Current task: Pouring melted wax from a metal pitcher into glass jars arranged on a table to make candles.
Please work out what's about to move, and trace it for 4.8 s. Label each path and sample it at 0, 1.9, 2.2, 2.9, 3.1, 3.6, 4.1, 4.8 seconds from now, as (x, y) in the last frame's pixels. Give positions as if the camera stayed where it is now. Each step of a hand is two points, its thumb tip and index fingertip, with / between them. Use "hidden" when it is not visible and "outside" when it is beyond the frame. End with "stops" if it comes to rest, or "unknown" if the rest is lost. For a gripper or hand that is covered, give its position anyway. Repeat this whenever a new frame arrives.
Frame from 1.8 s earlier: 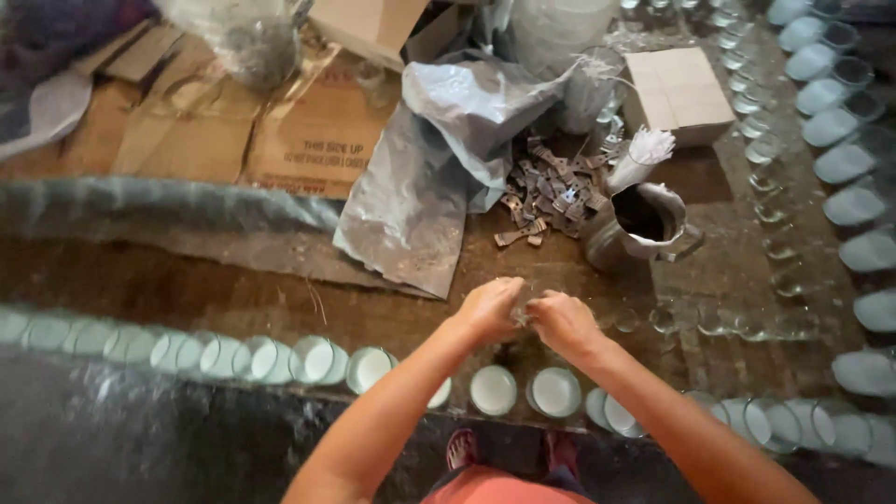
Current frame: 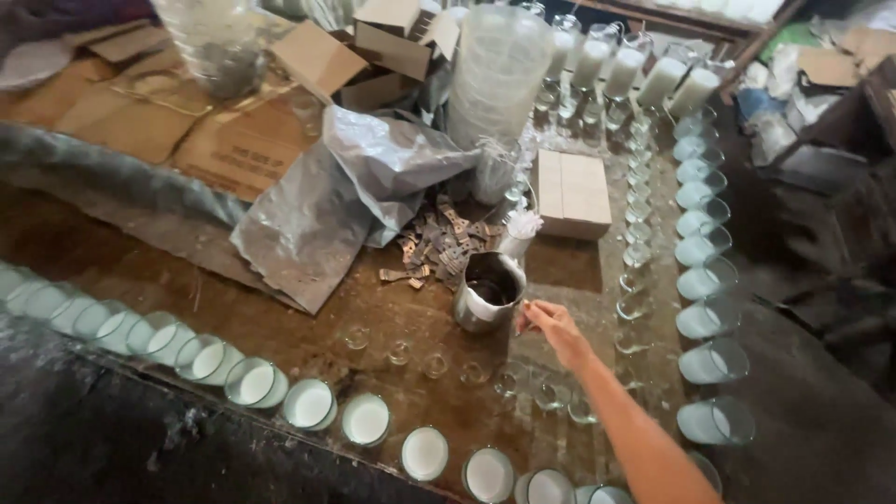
metal pitcher: (489, 293) (719, 378) (725, 378) (732, 372) (730, 354) (716, 319) (706, 309) (707, 306)
right hand: (522, 307)/(517, 324) (833, 413)/(837, 418) (821, 393)/(825, 403) (801, 352)/(810, 381) (794, 331)/(812, 363) (761, 288)/(779, 315) (745, 267)/(770, 291) (741, 261)/(762, 281)

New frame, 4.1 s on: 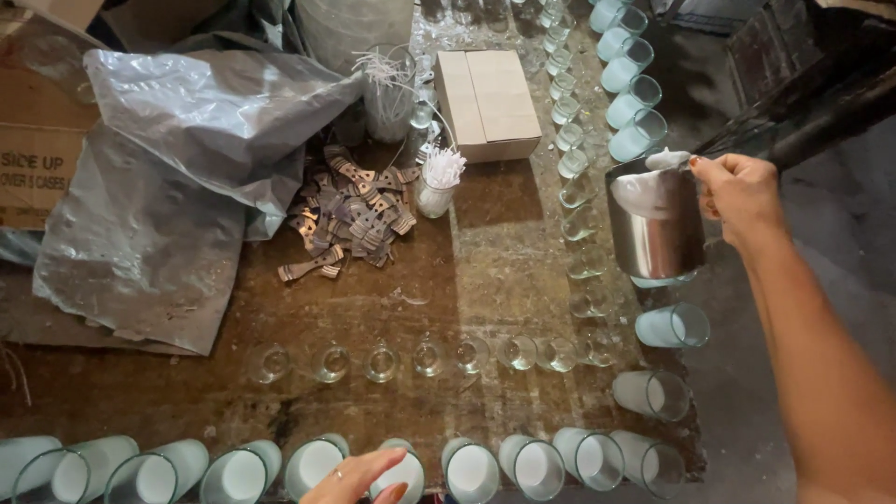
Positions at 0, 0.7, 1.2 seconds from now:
left hand: (401, 488)/(404, 451) outside/(405, 464) outside/(399, 473)
right hand: (693, 159)/(722, 185) (685, 151)/(711, 173) (677, 150)/(706, 169)

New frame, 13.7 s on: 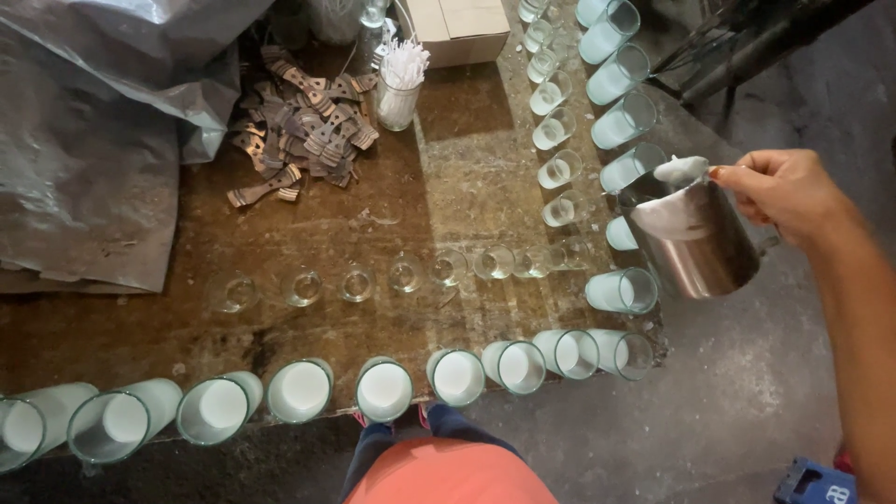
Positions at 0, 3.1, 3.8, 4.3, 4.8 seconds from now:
metal pitcher: (689, 231) (707, 263) (680, 259) (656, 264) (660, 268)
right hand: (713, 170)/(742, 192) (711, 225)/(751, 246) (702, 224)/(736, 246) (658, 231)/(700, 248) (659, 231)/(708, 245)

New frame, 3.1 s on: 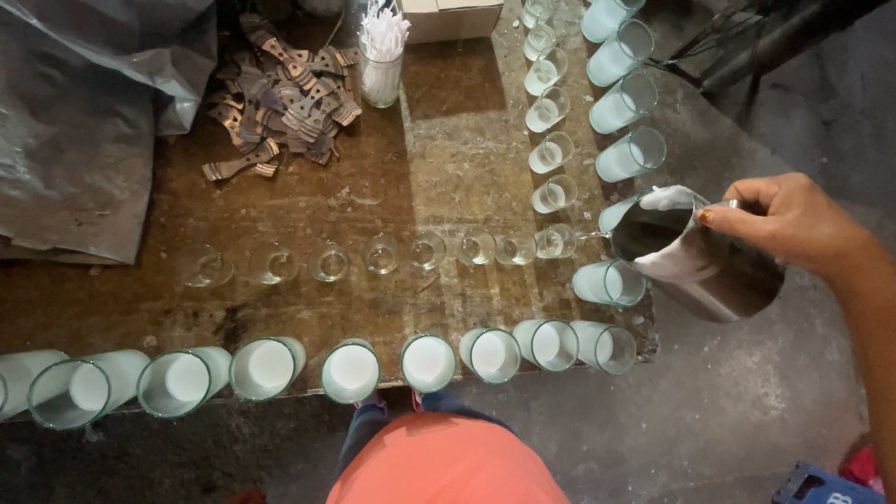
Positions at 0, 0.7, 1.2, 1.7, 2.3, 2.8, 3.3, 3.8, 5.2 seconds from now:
metal pitcher: (696, 255) (666, 249) (640, 254) (644, 257) (647, 258) (644, 257) (609, 252) (573, 252) (590, 252)
right hand: (703, 214)/(744, 238) (691, 212)/(726, 236) (644, 218)/(687, 238) (645, 218)/(695, 234) (646, 219)/(695, 236) (649, 217)/(684, 243) (625, 214)/(656, 238) (572, 217)/(619, 229) (583, 213)/(631, 227)

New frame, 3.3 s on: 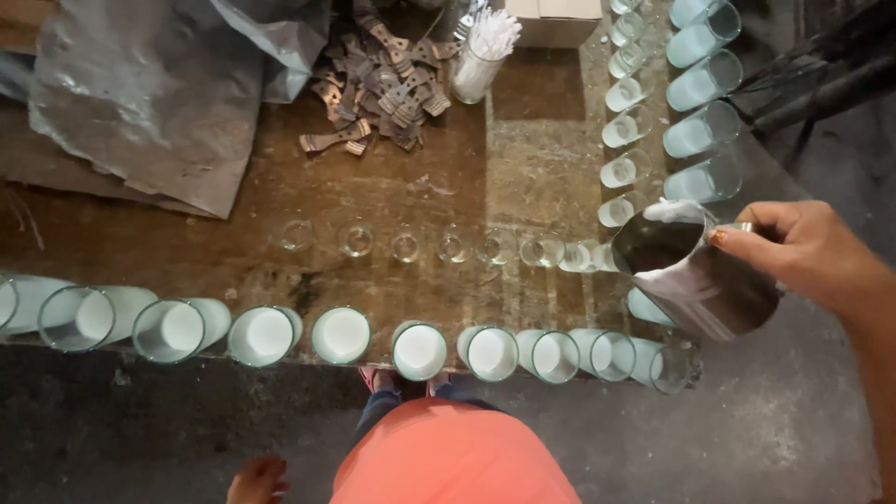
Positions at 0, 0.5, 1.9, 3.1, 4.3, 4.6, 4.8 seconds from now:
metal pitcher: (694, 270) (659, 266) (673, 268) (598, 258) (610, 256) stops
left hand: (283, 459)/(280, 462) (281, 467)/(280, 472) (278, 471)/(276, 473) (272, 475)/(273, 480) stops
right hand: (717, 235)/(747, 263) (665, 231)/(713, 249) (673, 229)/(723, 249) (596, 223)/(650, 235) (602, 214)/(649, 230) stops

